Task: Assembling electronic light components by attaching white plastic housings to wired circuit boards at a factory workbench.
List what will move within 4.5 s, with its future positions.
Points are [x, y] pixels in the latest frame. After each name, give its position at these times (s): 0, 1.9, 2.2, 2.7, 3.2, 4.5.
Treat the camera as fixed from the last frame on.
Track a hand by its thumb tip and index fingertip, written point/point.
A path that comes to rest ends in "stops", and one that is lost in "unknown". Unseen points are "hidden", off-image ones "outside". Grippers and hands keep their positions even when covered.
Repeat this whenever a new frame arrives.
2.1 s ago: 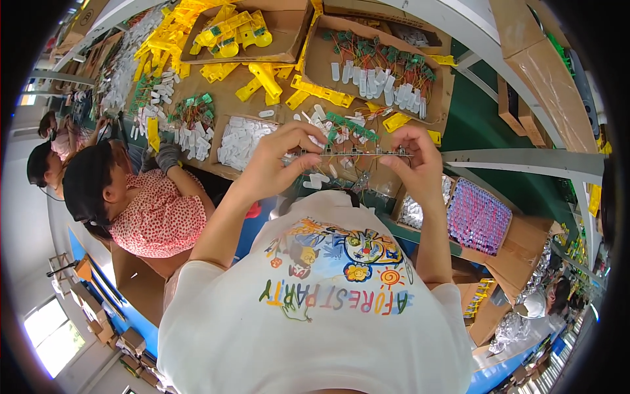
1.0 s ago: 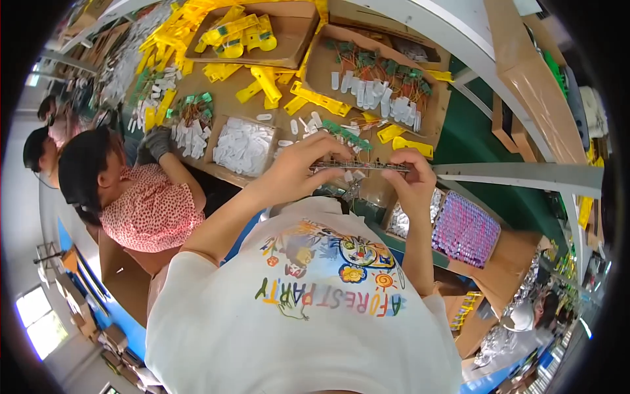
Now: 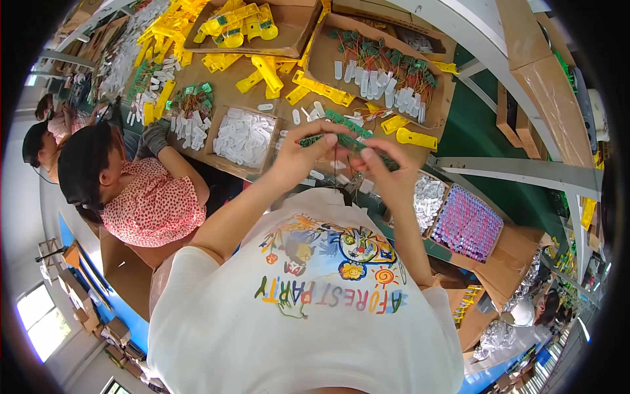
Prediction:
wired green circuit board strip: [349, 144] [373, 119] [374, 103] [360, 40] hidden hidden
wired green circuit board strip: hidden hidden hidden hidden [387, 134] [376, 175]
left hand: [334, 136]/[345, 133] [380, 118]/[382, 101] [375, 92]/[386, 89] [334, 15]/[330, 7] [331, 132]/[337, 122] [343, 182]/[353, 169]
right hand: [361, 156]/[360, 145] [387, 112]/[382, 109] [379, 101]/[382, 96] [389, 39]/[405, 28] [400, 157]/[402, 149] [396, 186]/[402, 165]

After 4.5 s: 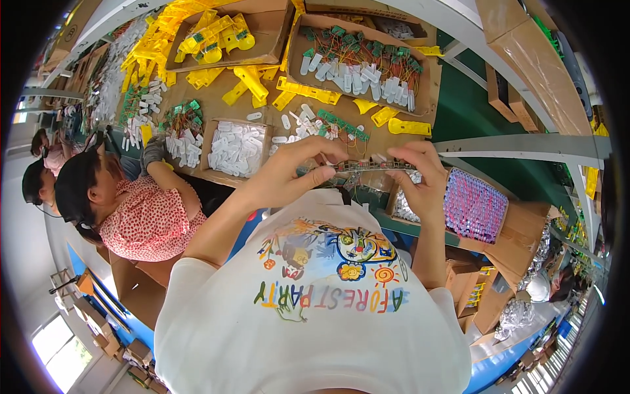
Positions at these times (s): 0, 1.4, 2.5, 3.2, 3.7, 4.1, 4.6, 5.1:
wired green circuit board strip: [366, 166] [361, 161] [332, 149] [342, 130] [343, 34] hidden hidden hidden
wired green circuit board strip: [344, 125] [344, 125] [344, 125] [344, 125] [344, 125] [339, 126] [346, 161] [347, 163]
left hand: [333, 178]/[341, 163] [336, 175]/[346, 152] [321, 126]/[332, 123] [346, 131]/[349, 118] [344, 27]/[329, 5] [293, 143]/[297, 134] [315, 162]/[318, 147] [310, 163]/[307, 155]
right hand: [389, 175]/[392, 153] [389, 170]/[397, 153] [338, 155]/[340, 140] [364, 119]/[361, 114] [356, 8]/[364, 2] [358, 132]/[363, 128] [370, 174]/[374, 159] [372, 172]/[374, 157]

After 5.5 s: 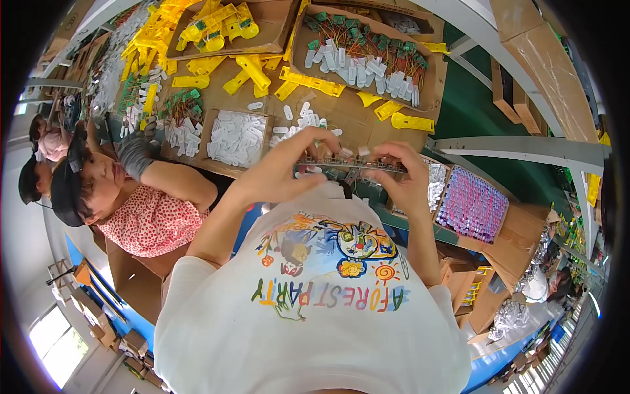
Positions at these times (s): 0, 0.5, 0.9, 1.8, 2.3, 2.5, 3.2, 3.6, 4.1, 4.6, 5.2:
wired green circuit board strip: [350, 165] [356, 161] [348, 168] [343, 139] [350, 129] [343, 104] hidden hidden hidden hidden hidden
wired green circuit board strip: [354, 172] [354, 172] [354, 172] [354, 172] [354, 172] [354, 172] [354, 172] [348, 164] [370, 160] [375, 150] [390, 121]
left hand: [323, 172]/[334, 152] [328, 169]/[329, 158] [330, 176]/[335, 161] [313, 115]/[324, 113] [350, 128]/[354, 120] [358, 111]/[356, 102] [286, 144]/[288, 137] [318, 165]/[324, 157] [351, 171]/[360, 156] [364, 158]/[365, 137] [334, 140]/[332, 121]
right hand: [371, 173]/[377, 149] [377, 174]/[388, 156] [370, 170]/[372, 159] [361, 138]/[361, 129] [368, 114]/[359, 108] [362, 100]/[352, 91] [366, 158]/[370, 154] [356, 158]/[359, 153] [372, 123]/[378, 117] [372, 131]/[377, 115] [406, 117]/[413, 106]

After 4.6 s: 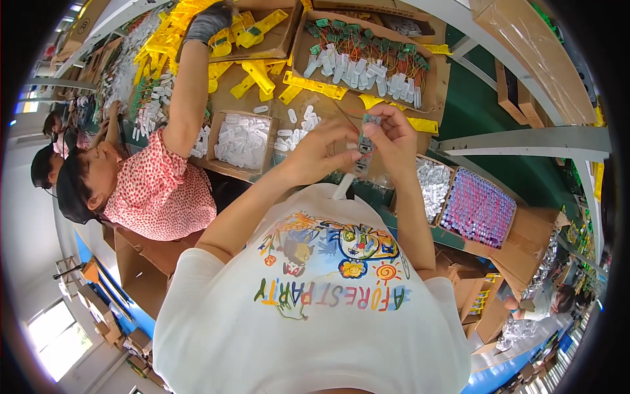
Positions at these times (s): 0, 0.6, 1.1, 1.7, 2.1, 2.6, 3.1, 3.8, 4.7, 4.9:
wired green circuit board strip: [365, 144] [378, 115] [359, 136] [347, 149] [359, 143] [350, 152] [346, 138] [362, 87] hidden hidden
short wired green circuit board strip: [320, 131] [320, 131] [320, 131] [320, 131] [320, 131] [320, 131] [320, 131] [320, 131] [329, 139] [329, 133]
left hand: [358, 155]/[359, 134] [329, 138]/[326, 119] [344, 147]/[348, 130] [330, 155]/[332, 142] [334, 152]/[330, 136] [342, 162]/[343, 151] [338, 134]/[349, 127] [371, 81]/[371, 78] [306, 140]/[302, 122] [319, 148]/[320, 129]
right hand: [365, 127]/[370, 113] [399, 113]/[406, 102] [386, 117]/[380, 120] [397, 129]/[398, 120] [369, 150]/[375, 134] [362, 160]/[366, 146] [354, 142]/[352, 129] [379, 90]/[387, 80] [341, 146]/[343, 135] [346, 145]/[352, 131]

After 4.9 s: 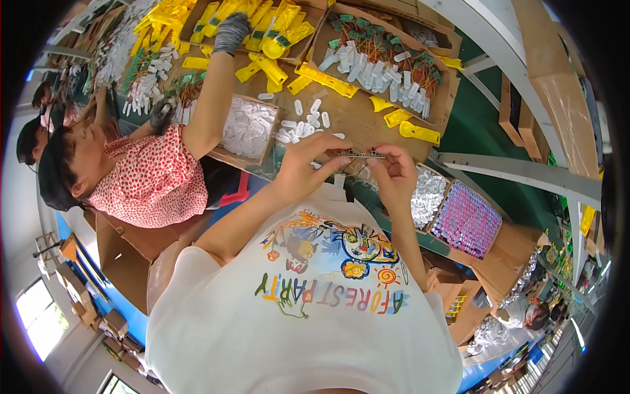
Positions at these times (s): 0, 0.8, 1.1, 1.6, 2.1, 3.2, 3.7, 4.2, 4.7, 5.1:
short wired green circuit board strip: [360, 155] [361, 146] [359, 122] hidden hidden hidden hidden hidden hidden hidden
small pile of white plastic housings: [301, 127] [301, 127] [301, 127] [301, 127] [301, 127] [326, 146] [327, 151] stops
bunch of wired boards with white housings: hidden hidden hidden hidden [133, 77] [133, 77] [133, 77] [137, 83] [120, 62] [159, 15]
left hand: [344, 163]/[348, 146] [351, 148]/[349, 133] [361, 122]/[359, 114] [333, 64]/[332, 53] [287, 151]/[292, 145] [288, 150]/[289, 137] [182, 45]/[175, 45] [155, 71]/[127, 92] [134, 60]/[121, 76] [183, 25]/[171, 24]
right hand: [368, 162]/[376, 148] [366, 153]/[373, 137] [374, 133]/[383, 122] [396, 71]/[400, 64] [333, 136]/[335, 127] [322, 138]/[317, 128] [314, 122]/[309, 117] [315, 124]/[313, 123] [311, 116]/[310, 116] [319, 121]/[318, 117]

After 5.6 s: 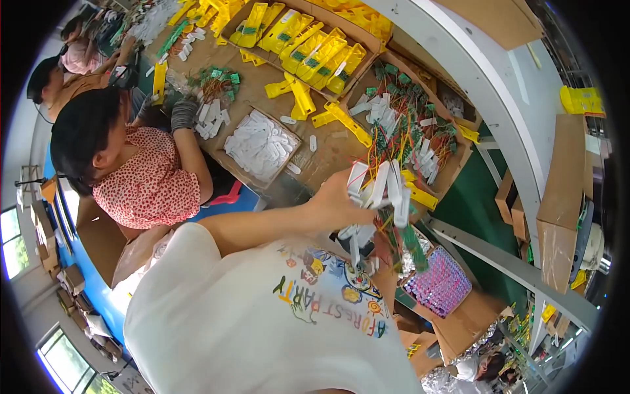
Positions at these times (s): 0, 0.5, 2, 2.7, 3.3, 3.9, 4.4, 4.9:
bunch of wired boards with white housings: [386, 187] [365, 173] stops
bunch of wired boards with white housings: [177, 41] [177, 41] [308, 130] [354, 237] stops
wired green circuit board strip: hidden hidden hidden [343, 175] [355, 221] [371, 226] [372, 233] [366, 229]
left hand: [374, 216]/[376, 187] [239, 45]/[236, 39] [294, 161]/[296, 138] [294, 186]/[296, 174] [340, 220]/[352, 207] [342, 220]/[352, 210] [339, 220]/[351, 210] [343, 233]/[360, 220]
right hand: [398, 221]/[397, 209] [374, 233]/[376, 232] [373, 218]/[381, 199] [355, 190]/[359, 182] [375, 234]/[382, 233] [378, 236]/[393, 226] [375, 240]/[387, 227] [370, 239]/[396, 226]

